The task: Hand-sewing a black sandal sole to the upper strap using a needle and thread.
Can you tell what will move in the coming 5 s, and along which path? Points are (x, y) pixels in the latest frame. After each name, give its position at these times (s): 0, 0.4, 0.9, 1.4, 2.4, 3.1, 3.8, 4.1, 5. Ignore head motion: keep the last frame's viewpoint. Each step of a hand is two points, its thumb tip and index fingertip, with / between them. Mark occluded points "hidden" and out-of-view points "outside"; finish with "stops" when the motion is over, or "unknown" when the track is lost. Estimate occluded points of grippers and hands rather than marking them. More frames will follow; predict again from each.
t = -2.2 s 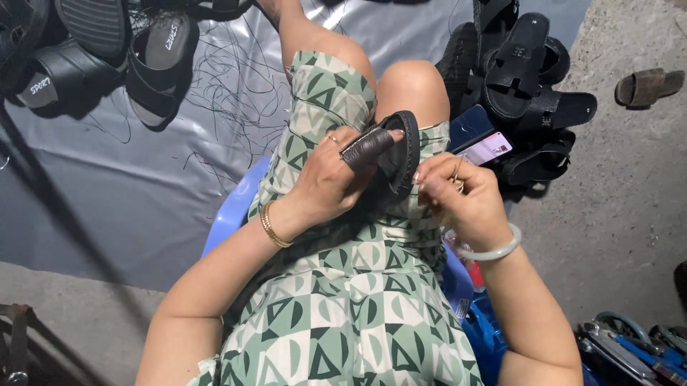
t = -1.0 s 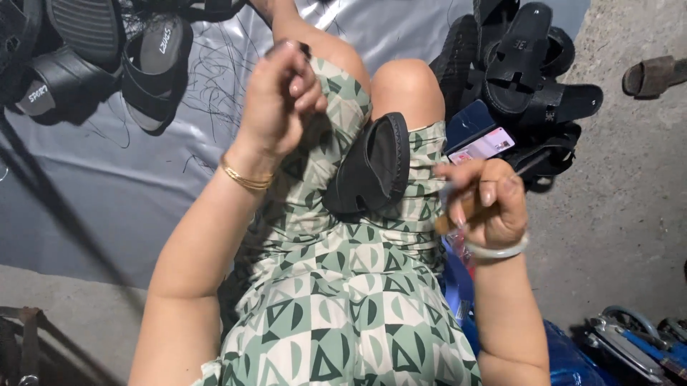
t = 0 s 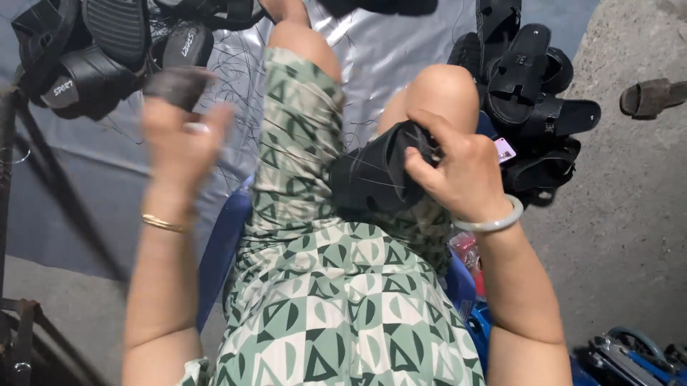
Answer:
black slide sandal: (381, 169) (388, 187) (396, 166) (403, 163) (389, 157) (396, 160) (385, 158) (395, 156) (394, 157)
wooden-handled sewing awl: (435, 152) (449, 194) (445, 202) (439, 196) (422, 195) (434, 201) (478, 224) (450, 211) (451, 196)
black sewing thread: (360, 172) (368, 205) hidden hidden (382, 185) (388, 180) (429, 198) (415, 195) (421, 183)
left hand: (225, 103)/(211, 78) (350, 222)/(326, 217) (402, 212)/(401, 123) (402, 203)/(380, 164) (383, 184)/(370, 188) (390, 206)/(400, 145) (332, 131)/(311, 123) (374, 176)/(382, 170) (367, 186)/(363, 179)
right hand: (413, 148)/(413, 115) (423, 186)/(430, 152) (439, 213)/(425, 183) (448, 201)/(419, 179) (422, 200)/(410, 164) (447, 210)/(420, 176) (448, 232)/(453, 221) (420, 203)/(421, 211) (427, 191)/(423, 177)

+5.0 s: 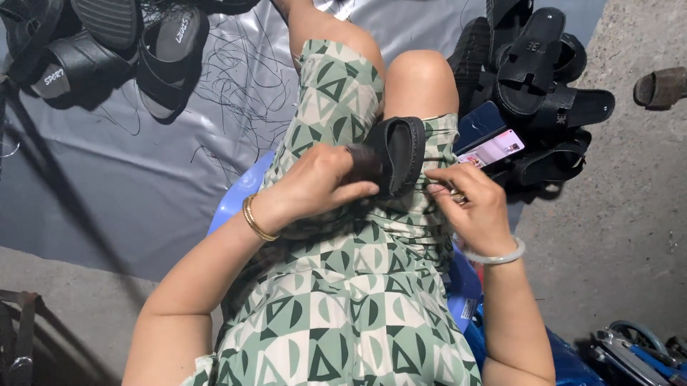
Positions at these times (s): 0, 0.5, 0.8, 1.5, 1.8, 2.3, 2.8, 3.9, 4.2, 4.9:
black slide sandal: (395, 153) (386, 155) (395, 138) (387, 155) (402, 155) (399, 159) (398, 153) (385, 148) (385, 148) (401, 153)
wooden-handled sewing awl: (455, 194) (461, 225) (521, 216) (439, 190) (449, 196) (436, 185) (426, 184) (474, 212) (457, 202) (455, 218)
black sewing thread: (423, 180) (434, 181) (450, 178) (306, 126) (306, 126) (306, 126) (320, 131) (435, 188) (425, 183) (437, 176)
left hand: (367, 184)/(362, 176) (308, 79)/(299, 97) (413, 201)/(412, 177) (392, 195)/(378, 130) (409, 198)/(396, 137) (408, 199)/(412, 122) (387, 180)/(392, 165) (341, 131)/(341, 113) (389, 209)/(393, 202) (388, 179)/(368, 174)
right hand: (430, 189)/(426, 174) (483, 181)/(478, 210) (503, 193)/(493, 199) (445, 202)/(426, 176) (486, 207)/(422, 170) (431, 189)/(411, 161) (439, 189)/(426, 160) (454, 216)/(460, 195) (432, 190)/(423, 191) (450, 187)/(457, 152)

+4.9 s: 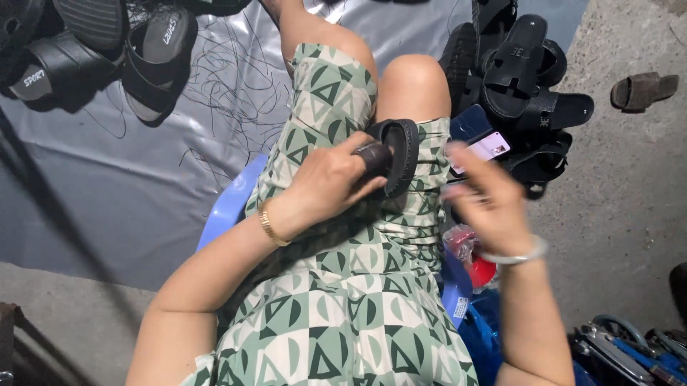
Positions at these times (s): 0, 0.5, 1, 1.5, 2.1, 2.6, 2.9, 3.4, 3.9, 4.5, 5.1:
black slide sandal: (395, 154) (379, 156) (379, 156) (393, 153) (402, 153) (392, 150) (398, 153) (401, 146) (393, 155) (392, 156) (383, 151)
wooden-handled sewing awl: (448, 218) (447, 230) (473, 180) (445, 185) (436, 180) (421, 178) (421, 181) (531, 224) (458, 201) (455, 202) (451, 203)
black sewing thread: (429, 177) (424, 182) (431, 175) hidden hidden (385, 174) (392, 169) (473, 198) (431, 183) (473, 166) (419, 169)
left hand: (383, 180)/(363, 175) (323, 79)/(311, 104) (326, 133)/(330, 112) (404, 198)/(395, 111) (403, 195)/(386, 150) (380, 205)/(392, 198) (394, 193)/(381, 188) (406, 179)/(427, 154) (382, 175)/(361, 166) (372, 164)/(377, 140) (319, 63)/(305, 98)
right hand: (443, 188)/(449, 153) (458, 184)/(453, 211) (464, 186)/(456, 154) (448, 196)/(424, 170) (427, 184)/(407, 159) (423, 185)/(421, 153) (423, 191)/(415, 161) (528, 241)/(521, 183) (413, 211)/(442, 179) (563, 158)/(569, 128) (481, 177)/(473, 194)

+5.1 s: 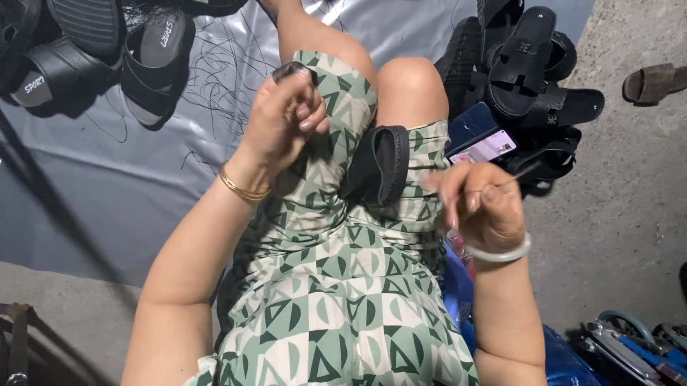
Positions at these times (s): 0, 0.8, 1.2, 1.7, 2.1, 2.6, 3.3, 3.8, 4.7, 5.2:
black slide sandal: (379, 165) (397, 170) (388, 160) (399, 158) (387, 161) (398, 159) (405, 154) (387, 158) (392, 151) (397, 149)
wooden-handled sewing awl: (449, 220) (439, 212) (448, 237) (453, 212) (456, 156) (453, 192) (453, 186) (431, 186) (423, 184) (495, 218)
black sewing thread: (416, 182) (415, 209) (390, 204) (406, 197) (352, 156) hidden hidden (281, 155) (311, 143) (448, 189)
left hand: (313, 76)/(299, 112) (389, 209)/(411, 140) (315, 163)/(305, 156) (396, 204)/(380, 191) (235, 157)/(218, 165) (407, 208)/(412, 115) (410, 199)/(397, 153) (411, 208)/(398, 133) (393, 178)/(391, 173) (406, 174)/(394, 152)
right hand: (480, 194)/(472, 210) (414, 211)/(420, 169) (413, 227)/(413, 218) (420, 195)/(436, 172) (431, 153)/(429, 132) (446, 203)/(426, 173) (445, 197)/(425, 161) (433, 196)/(410, 163) (425, 196)/(415, 166) (500, 241)/(486, 195)

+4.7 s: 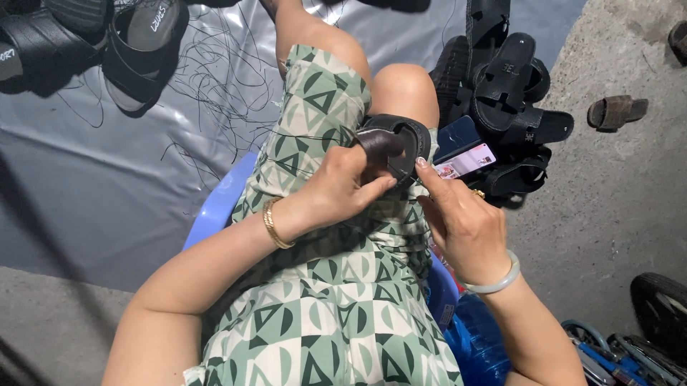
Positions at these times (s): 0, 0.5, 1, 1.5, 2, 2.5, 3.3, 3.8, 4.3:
black slide sandal: (401, 148) (404, 148) (391, 152) (391, 152) (397, 150) (383, 157) (383, 157) (402, 172) (403, 173)
wooden-handled sewing awl: (423, 184) (488, 221) (471, 218) (429, 237) (440, 228) (453, 217) (511, 218) (451, 222) (443, 211)
black sewing thread: (317, 137) (447, 190) (429, 197) (405, 178) (462, 182) (427, 172) (455, 200) (293, 154) (293, 154)
left hand: (396, 176)/(395, 172) (406, 174)/(396, 152) (345, 99)/(308, 67) (413, 222)/(391, 216) (393, 158)/(395, 154) (358, 48)/(339, 79) (302, 182)/(318, 87) (398, 222)/(413, 150) (401, 216)/(396, 172)
right hand: (423, 197)/(416, 166) (491, 243)/(481, 198) (450, 224)/(450, 212) (424, 213)/(399, 203) (508, 167)/(512, 144) (469, 169)/(465, 191) (493, 213)/(509, 191) (441, 233)/(424, 202) (440, 219)/(414, 190)

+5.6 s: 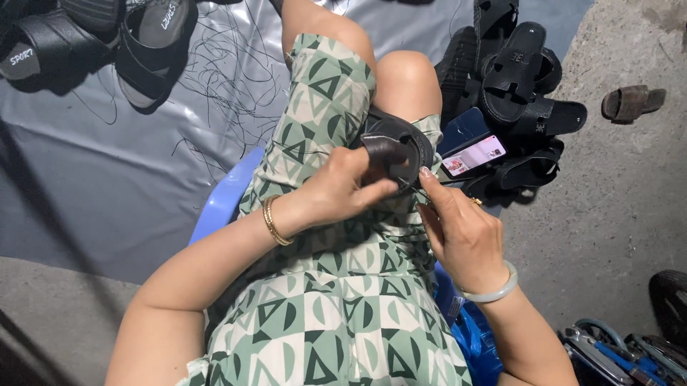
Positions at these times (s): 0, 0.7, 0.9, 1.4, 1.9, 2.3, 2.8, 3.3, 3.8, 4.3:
wooden-handled sewing awl: (423, 195) (464, 255) (469, 266) (421, 235) (456, 222) (486, 210) (511, 217) (457, 201) (462, 204) (438, 189)
black sewing thread: (392, 180) (436, 203) (430, 190) (420, 192) (447, 182) (427, 181) (430, 185) (359, 164) (299, 138) (299, 138)
left hand: (397, 182)/(394, 173) (388, 180)/(420, 158) (335, 121)/(325, 126) (397, 222)/(379, 217) (391, 181)/(369, 177) (313, 72)/(320, 72) (407, 194)/(421, 120) (280, 87)/(231, 32) (415, 200)/(425, 137) (415, 199)/(407, 141)
right hand: (424, 206)/(421, 175) (461, 261)/(444, 244) (466, 260)/(453, 271) (426, 221)/(408, 207) (523, 182)/(523, 160) (464, 201)/(451, 212) (489, 198)/(470, 210) (455, 205)/(430, 179) (479, 208)/(431, 178) (434, 196)/(412, 163)

